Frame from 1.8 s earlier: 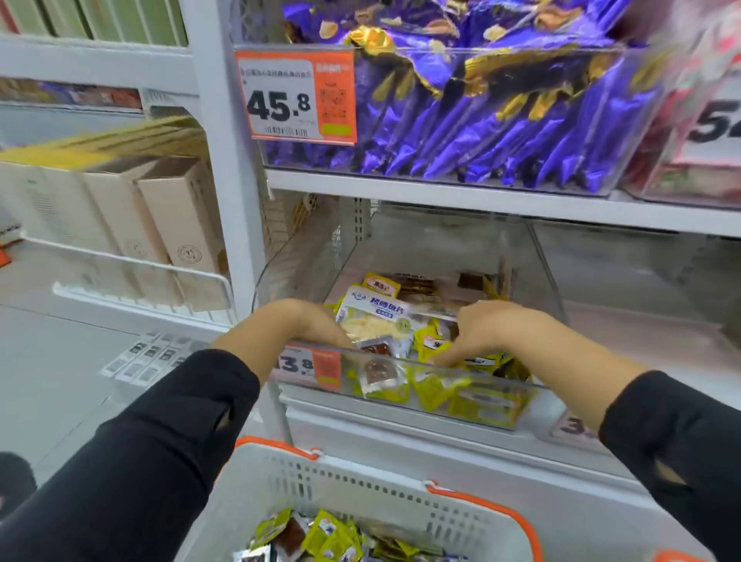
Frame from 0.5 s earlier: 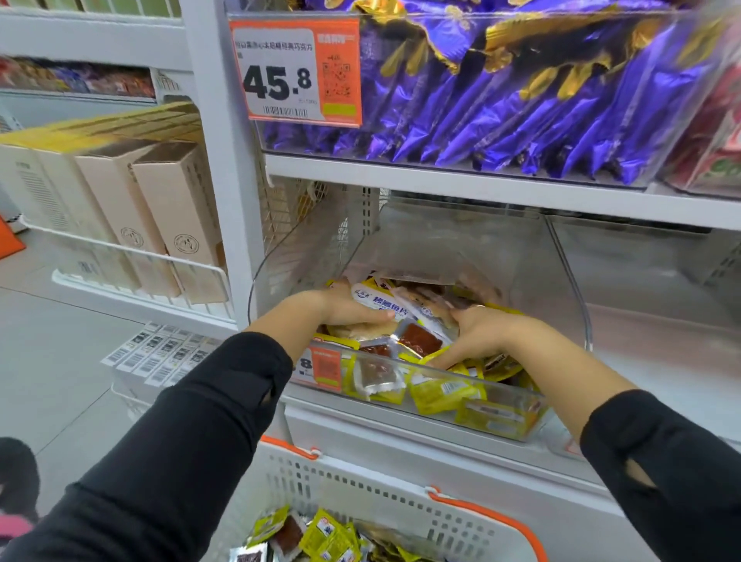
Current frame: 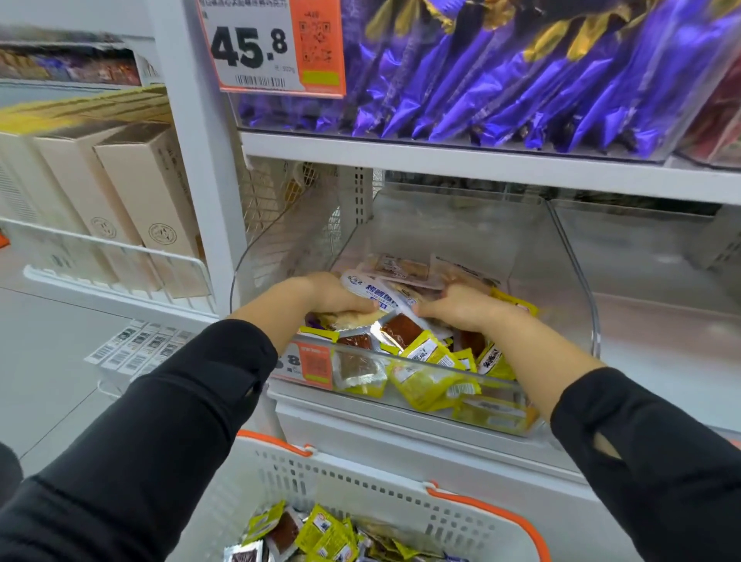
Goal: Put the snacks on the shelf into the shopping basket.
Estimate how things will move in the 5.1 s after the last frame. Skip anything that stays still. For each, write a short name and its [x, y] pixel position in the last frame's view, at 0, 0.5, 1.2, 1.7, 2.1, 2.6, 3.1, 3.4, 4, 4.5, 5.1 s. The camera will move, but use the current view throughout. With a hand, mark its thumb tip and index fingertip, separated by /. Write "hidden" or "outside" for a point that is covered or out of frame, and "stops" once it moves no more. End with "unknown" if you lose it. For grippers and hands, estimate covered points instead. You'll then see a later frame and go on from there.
bunch of white and clear snack pouches: [380, 301] [382, 305] [387, 312] [395, 280] [365, 407] outside stops
bunch of yellow snack packets: hidden hidden hidden hidden outside outside [430, 359] [418, 356] [389, 321] [385, 333] [385, 347]
left hand: [380, 306]/[344, 308] [370, 308]/[348, 313] [382, 322]/[384, 306] [393, 300]/[390, 255] [356, 558]/[340, 462] [326, 350]/[333, 340] [384, 330]/[351, 312] [385, 335]/[348, 325] [375, 332]/[339, 320] [367, 328]/[352, 333] [365, 345]/[353, 345]
right hand: [409, 306]/[432, 327] [402, 337]/[432, 332] [397, 337]/[401, 311] [406, 299]/[419, 255] [360, 548]/[390, 436] [459, 334]/[453, 312] [459, 349]/[500, 335] [443, 390]/[472, 378] [412, 302]/[416, 302] [395, 350]/[399, 318] [406, 358]/[409, 309]

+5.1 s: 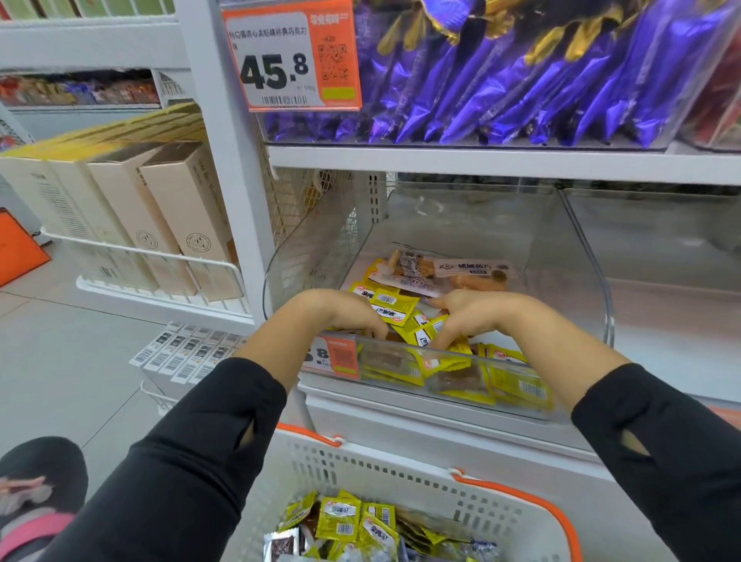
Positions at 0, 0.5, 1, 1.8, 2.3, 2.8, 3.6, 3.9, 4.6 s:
bunch of yellow snack packets: [408, 336] [412, 339] [414, 343] [416, 344] [420, 297] outside hidden hidden hidden
bunch of clear fish snack pouches: [442, 272] [442, 272] [442, 272] [442, 272] [442, 272] [442, 272] [440, 271] [434, 272] [415, 275]
left hand: [387, 338]/[376, 339] [382, 350]/[374, 354] [385, 360]/[370, 344] [395, 352]/[377, 318] [381, 315]/[385, 292] [349, 555]/[346, 498] [407, 261]/[398, 249] [407, 266]/[387, 277] [405, 274]/[387, 274]
right hand: [427, 349]/[428, 303] [427, 346]/[428, 315] [436, 366]/[429, 316] [437, 385]/[427, 349] [436, 324]/[417, 285] [414, 523]/[394, 432] [436, 310]/[459, 298] [460, 305]/[453, 284] [452, 305]/[448, 288]

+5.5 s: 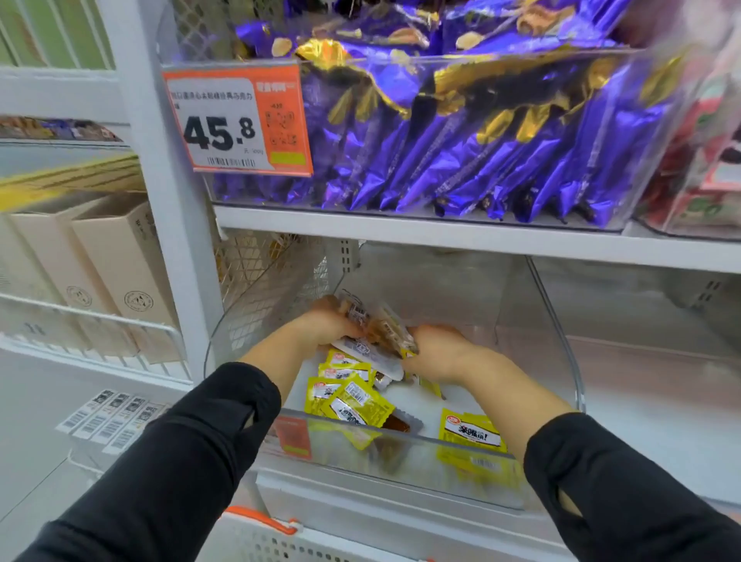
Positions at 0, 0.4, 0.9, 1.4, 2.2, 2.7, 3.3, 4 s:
bunch of clear fish snack pouches: [376, 334] [321, 338] outside hidden hidden hidden hidden hidden
small bunch of yellow snack packets: [350, 400] [350, 400] [350, 400] [349, 426] [369, 419] [372, 401] outside hidden
left hand: [367, 334]/[347, 317] [298, 321]/[274, 302] [223, 528]/[220, 478] [349, 394]/[337, 357] [361, 403]/[355, 387] [338, 413]/[324, 396] [303, 503]/[306, 482] [315, 362]/[304, 381]
right hand: [405, 360]/[408, 361] [414, 370]/[409, 336] outside/[374, 539] [472, 449]/[464, 401] [384, 427]/[379, 406] [381, 422]/[384, 408] [360, 513]/[354, 477] [360, 366]/[385, 349]

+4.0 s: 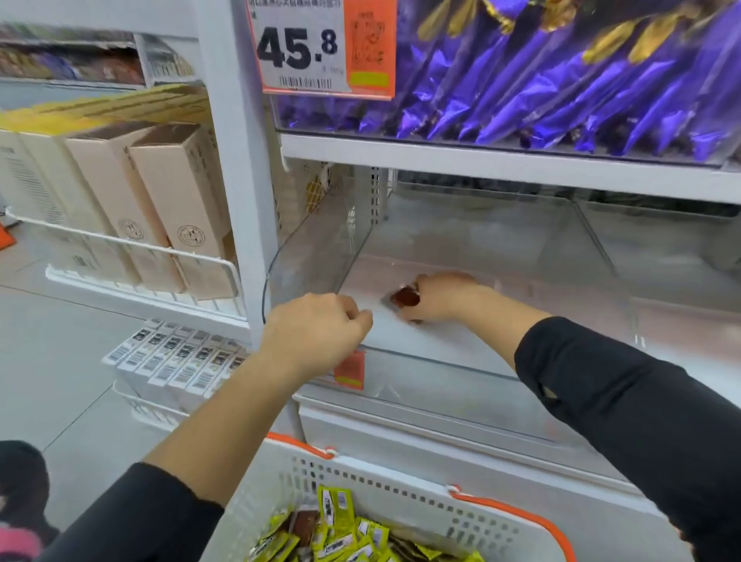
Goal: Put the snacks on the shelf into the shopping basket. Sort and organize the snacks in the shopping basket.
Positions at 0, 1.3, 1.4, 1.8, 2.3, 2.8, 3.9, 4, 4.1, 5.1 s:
yellow packet with brown snack: [408, 298] [369, 361] [368, 362] [364, 273] hidden hidden hidden hidden hidden hidden
yellow snack packet: hidden [455, 368] [472, 373] [477, 322] hidden hidden hidden hidden hidden hidden
clear fish snack pouch with blue strip: hidden hidden hidden hidden hidden hidden hidden outside outside [407, 561]
left hand: [364, 302]/[350, 320] [373, 355]/[371, 318] [371, 349]/[370, 327] [380, 278]/[371, 261] outside outside outside outside outside outside
right hand: [397, 311]/[420, 297] [431, 383]/[427, 338] [442, 385]/[447, 356] [471, 293]/[446, 265] outside/[506, 561] outside outside outside outside [439, 528]/[439, 520]

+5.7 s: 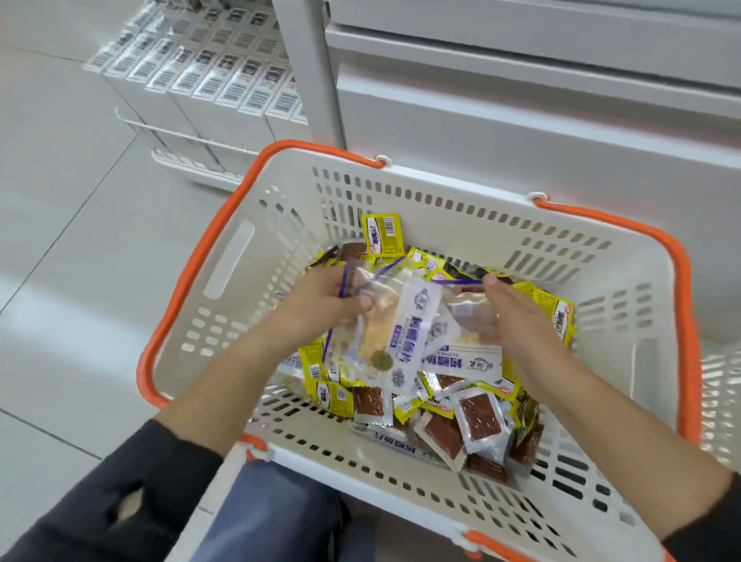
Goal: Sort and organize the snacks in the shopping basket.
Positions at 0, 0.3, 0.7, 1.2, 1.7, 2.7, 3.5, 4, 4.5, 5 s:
clear fish snack pouch with blue strip: [465, 330] [465, 376] [476, 371] [583, 331] outside outside stops
clear fish snack pouch with blue strip: [388, 328] [442, 391] [458, 382] [606, 362] outside hidden hidden hidden hidden hidden
pair of clear fish snack pouches: [303, 342] [303, 342] [302, 345] [416, 243] outside outside stops
clear fish snack pouch with blue strip: hidden hidden hidden hidden hidden hidden hidden [448, 321] [431, 344] [386, 267]
clear fish snack pouch with blue strip: hidden hidden hidden hidden hidden hidden hidden hidden [464, 332] [479, 284]
left hand: [367, 304]/[368, 302] [397, 305]/[392, 304] [329, 336]/[330, 293] [405, 235]/[391, 216] outside [558, 329]/[561, 308] [437, 360]/[458, 309] [339, 314]/[337, 290] [410, 363]/[419, 352] [381, 274]/[369, 280]
right hand: [481, 270]/[465, 283] [446, 346]/[464, 340] [464, 337]/[504, 339] [648, 322]/[646, 316] outside outside/[727, 407] [431, 376]/[452, 337] [490, 322]/[496, 308] [459, 337]/[457, 342] [519, 278]/[512, 290]

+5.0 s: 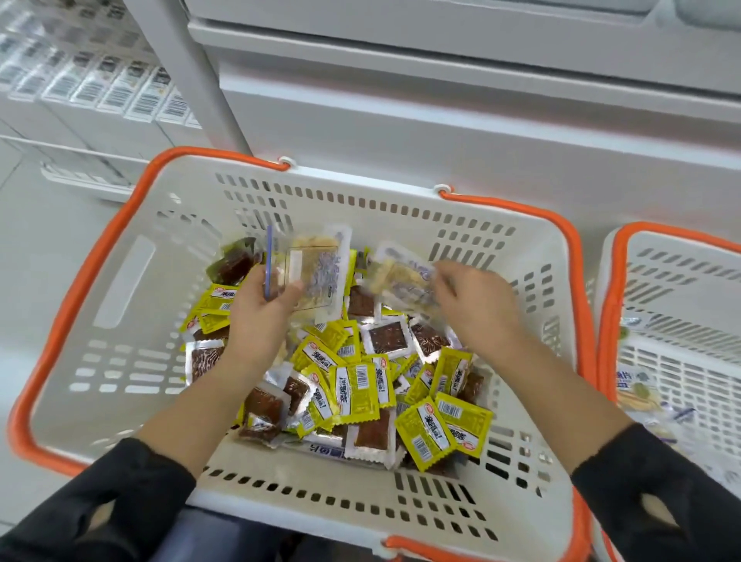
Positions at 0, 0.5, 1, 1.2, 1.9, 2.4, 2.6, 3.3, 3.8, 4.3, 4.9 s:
clear fish snack pouch with blue strip: [310, 272] [364, 364] [315, 299] [292, 275] [353, 307] [399, 323] [416, 313] [583, 260] outside stops
clear fish snack pouch with blue strip: [402, 279] [376, 347] [322, 286] [300, 273] [363, 318] [407, 331] [420, 323] [576, 277] [738, 450] stops
clear fish snack pouch with blue strip: hidden hidden [442, 333] [401, 361] [384, 335] [415, 349] [428, 345] [558, 307] [726, 439] stops
clear fish snack pouch with blue strip: [324, 448] [324, 448] [324, 448] [324, 448] [324, 448] [324, 448] [328, 446] [419, 298] [632, 419] stops
left hand: [302, 281]/[291, 288] [357, 347]/[352, 319] [305, 295]/[296, 276] [284, 285]/[281, 263] [357, 324]/[342, 305] [310, 426]/[305, 405] [310, 447]/[305, 436] [378, 257]/[385, 267] [654, 400]/[682, 420] [352, 368]/[361, 331] [398, 402]/[427, 367]
right hand: [437, 270]/[434, 282] [426, 298]/[428, 298] [415, 315]/[437, 330] [376, 354]/[397, 362] [375, 297]/[389, 293] [407, 357]/[424, 342] [425, 340]/[443, 338] [618, 331]/[694, 387] outside [469, 372]/[462, 346] [452, 385]/[451, 363]

